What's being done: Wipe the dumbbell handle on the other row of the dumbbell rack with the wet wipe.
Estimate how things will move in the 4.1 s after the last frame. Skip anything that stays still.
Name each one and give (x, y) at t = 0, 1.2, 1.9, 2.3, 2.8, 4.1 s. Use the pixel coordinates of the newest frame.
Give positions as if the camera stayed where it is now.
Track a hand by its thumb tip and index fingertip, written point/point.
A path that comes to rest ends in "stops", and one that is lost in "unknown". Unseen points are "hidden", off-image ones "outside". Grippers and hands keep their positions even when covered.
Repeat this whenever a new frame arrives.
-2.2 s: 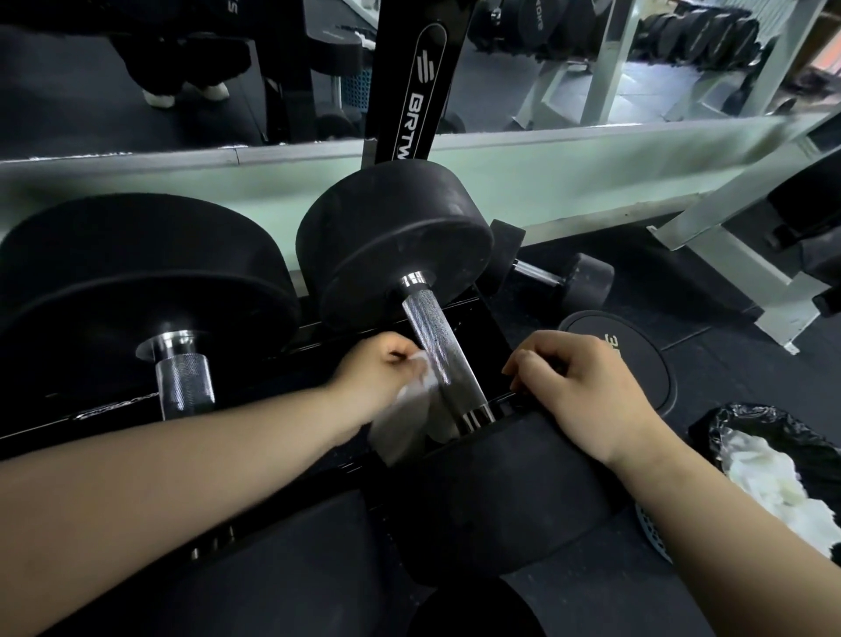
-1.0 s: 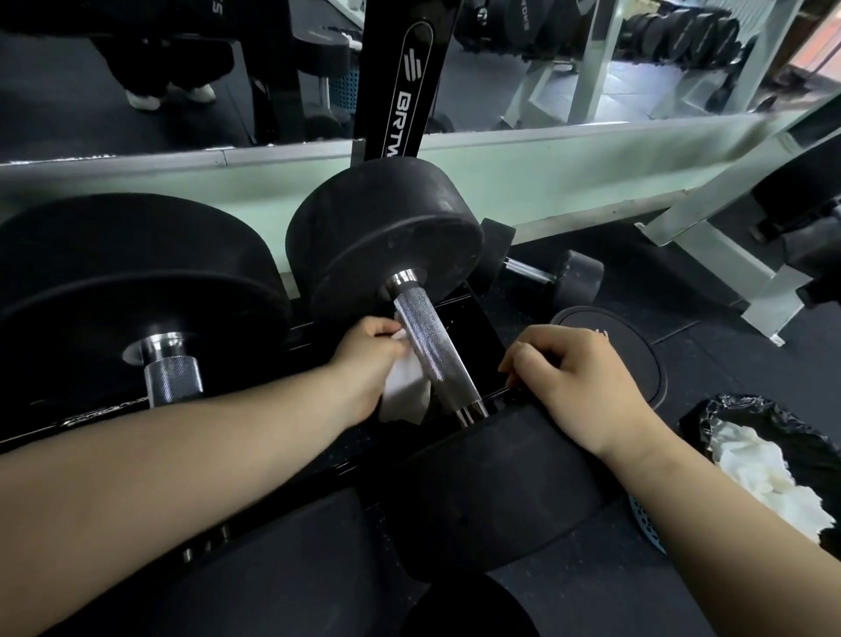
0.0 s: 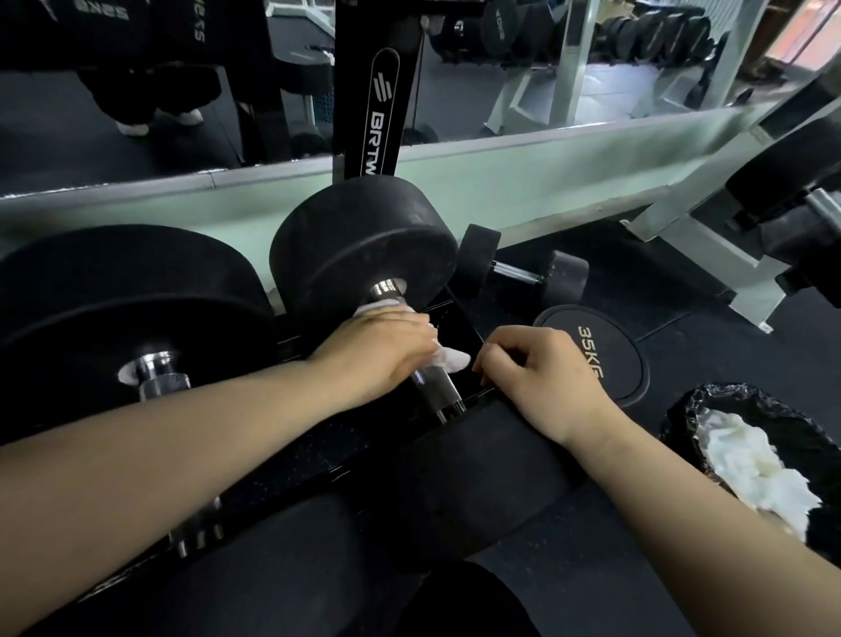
white wet wipe: (436, 349) (441, 370) (63, 464) (132, 470) (150, 496) (136, 402)
left hand: (443, 354)/(431, 349) (443, 356)/(452, 353) outside/(13, 400) (0, 420)/(35, 416) outside/(8, 531) outside/(51, 636)
right hand: (483, 344)/(483, 372) (493, 342)/(486, 365) (34, 583)/(41, 451) (156, 396)/(106, 401) (199, 425)/(102, 478) (136, 420)/(120, 412)

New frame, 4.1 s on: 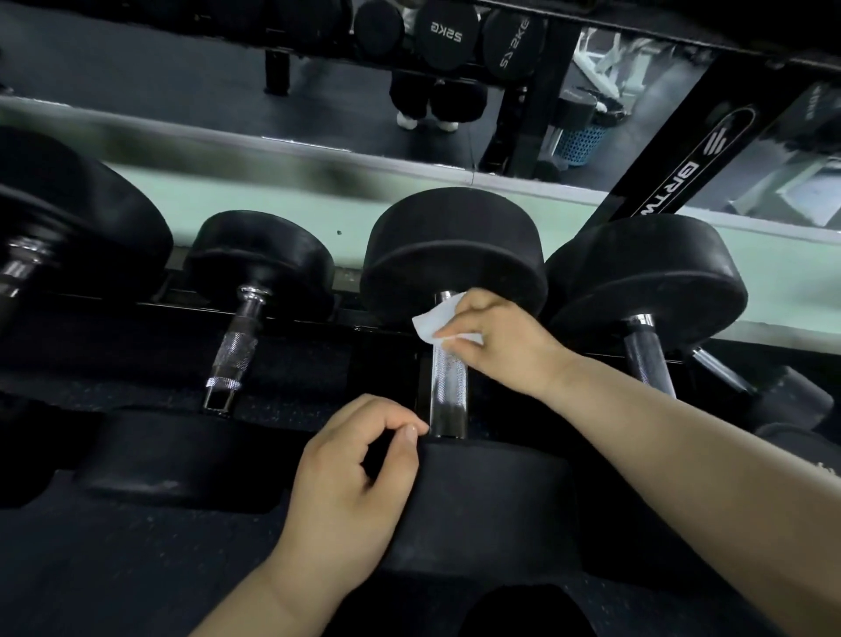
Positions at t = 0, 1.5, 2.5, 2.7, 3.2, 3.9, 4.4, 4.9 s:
white wet wipe: (443, 322) (485, 349) (478, 353) (461, 401) (460, 395) (432, 344) (408, 310) (427, 363)
left hand: (417, 428)/(440, 438) (416, 433)/(432, 442) (416, 432)/(429, 443) (417, 432)/(433, 444) (445, 376)/(465, 338) (448, 334)/(450, 335) (419, 320)/(422, 322) (442, 364)/(439, 360)
right hand: (441, 334)/(426, 324) (485, 338)/(484, 326) (459, 342)/(463, 335) (459, 413)/(455, 408) (453, 374)/(445, 371) (515, 387)/(495, 401) (515, 387)/(499, 406) (516, 387)/(500, 406)

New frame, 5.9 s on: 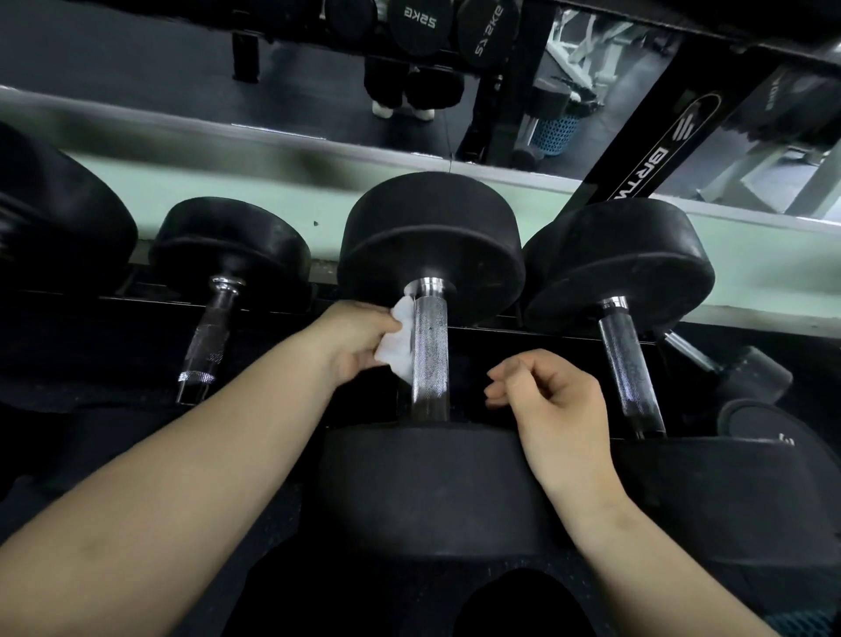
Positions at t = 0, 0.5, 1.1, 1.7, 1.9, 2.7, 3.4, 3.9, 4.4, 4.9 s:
white wet wipe: (397, 339) (406, 356) (452, 395) (361, 328) (320, 343) (279, 313) hidden outside (177, 257) (183, 348)
left hand: (398, 329)/(409, 319) (401, 362)/(426, 332) (401, 407)/(433, 389) (331, 319)/(347, 297) (275, 344)/(285, 329) (235, 290)/(221, 250) unknown
right hand: (504, 363)/(486, 384) (509, 372)/(486, 390) (505, 367)/(488, 387) (366, 332)/(365, 299) (328, 343)/(331, 337) (294, 315)/(287, 288) unknown

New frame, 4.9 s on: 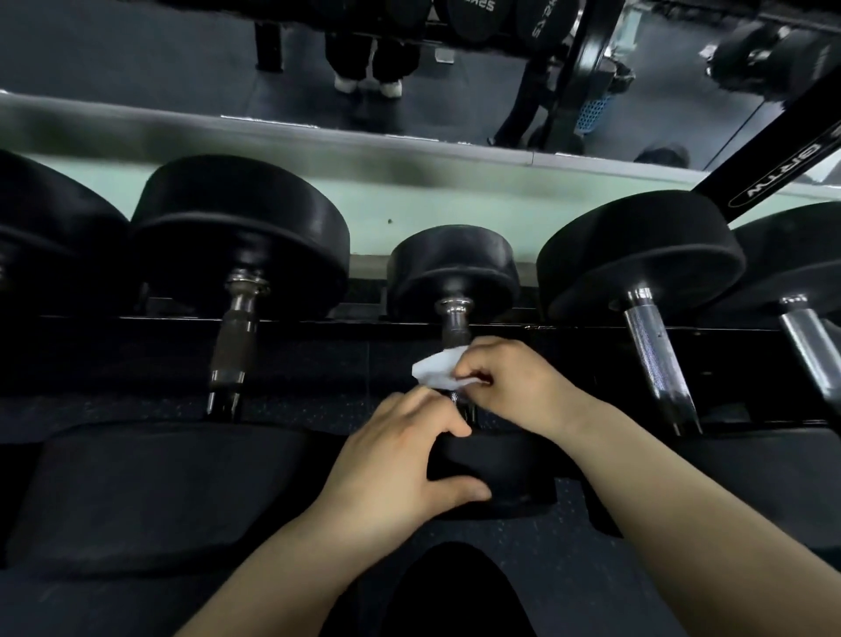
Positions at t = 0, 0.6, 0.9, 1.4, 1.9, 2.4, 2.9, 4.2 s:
white wet wipe: (444, 369) (444, 317) (454, 383) (486, 371) (484, 378) (479, 360) (492, 369) (455, 394)
left hand: (503, 474)/(482, 412) (501, 477)/(482, 416) (499, 479)/(485, 414) (501, 480)/(485, 416) (501, 480)/(487, 418) (500, 476)/(486, 408) (488, 341)/(497, 279) (443, 410)/(437, 400)
right hand: (462, 379)/(449, 378) (444, 326)/(441, 342) (457, 392)/(465, 398) (475, 373)/(467, 341) (471, 366)/(454, 345) (467, 351)/(466, 361) (482, 351)/(459, 346) (495, 410)/(477, 431)

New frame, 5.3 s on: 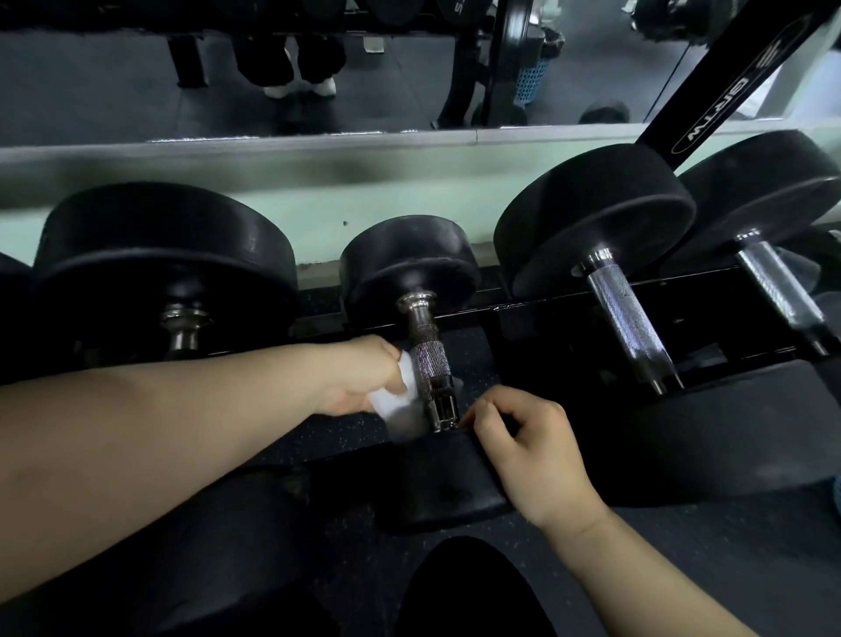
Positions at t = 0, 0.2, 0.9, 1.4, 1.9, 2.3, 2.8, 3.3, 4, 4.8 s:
white wet wipe: (399, 395) (400, 375) (397, 377) (446, 376) (453, 384) (424, 309) (429, 347) (445, 409) (221, 397) (178, 428)
left hand: (394, 391)/(413, 381) (389, 370)/(408, 362) (401, 370)/(410, 356) (433, 365)/(449, 368) (451, 387)/(458, 376) (407, 312)/(418, 301) (407, 327)/(417, 329) (418, 397)/(424, 414) (174, 398)/(147, 375) (28, 534)/(48, 491)
right hand: (477, 402)/(471, 428) (478, 403)/(473, 428) (481, 404)/(470, 427) (478, 402)/(478, 436) (478, 403)/(471, 438) (484, 407)/(486, 439) (480, 405)/(481, 441) (480, 407)/(491, 454) (243, 377)/(224, 378) (145, 447)/(147, 449)

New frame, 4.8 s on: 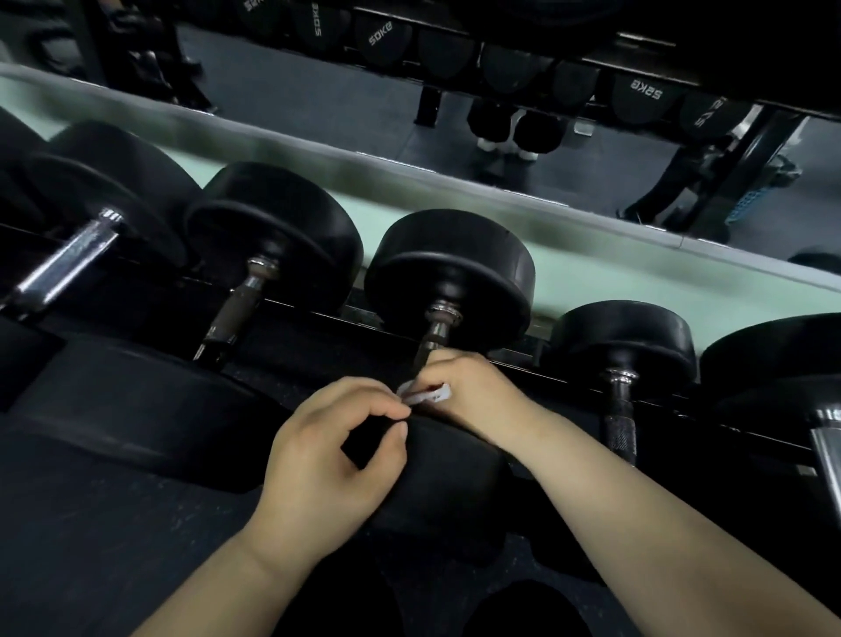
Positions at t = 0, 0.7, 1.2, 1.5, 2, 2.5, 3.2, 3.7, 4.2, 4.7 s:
white wet wipe: (426, 393) (417, 329) (412, 357) (498, 375) (442, 388) (446, 392) (457, 375) (441, 369) (345, 333) (413, 345)
left hand: (405, 422)/(415, 401) (400, 418)/(411, 399) (397, 415)/(411, 396) (402, 419)/(414, 390) (401, 418)/(415, 395) (401, 419)/(415, 396) (400, 420)/(413, 396) (412, 380)/(389, 305) (352, 319)/(352, 320) (434, 333)/(435, 333)
right hand: (403, 396)/(399, 397) (418, 345)/(412, 338) (414, 376)/(406, 378) (491, 364)/(493, 357) (422, 381)/(438, 389) (420, 376)/(432, 385) (438, 336)/(444, 350) (445, 342)/(443, 338) (463, 394)/(441, 415) (473, 405)/(454, 424)

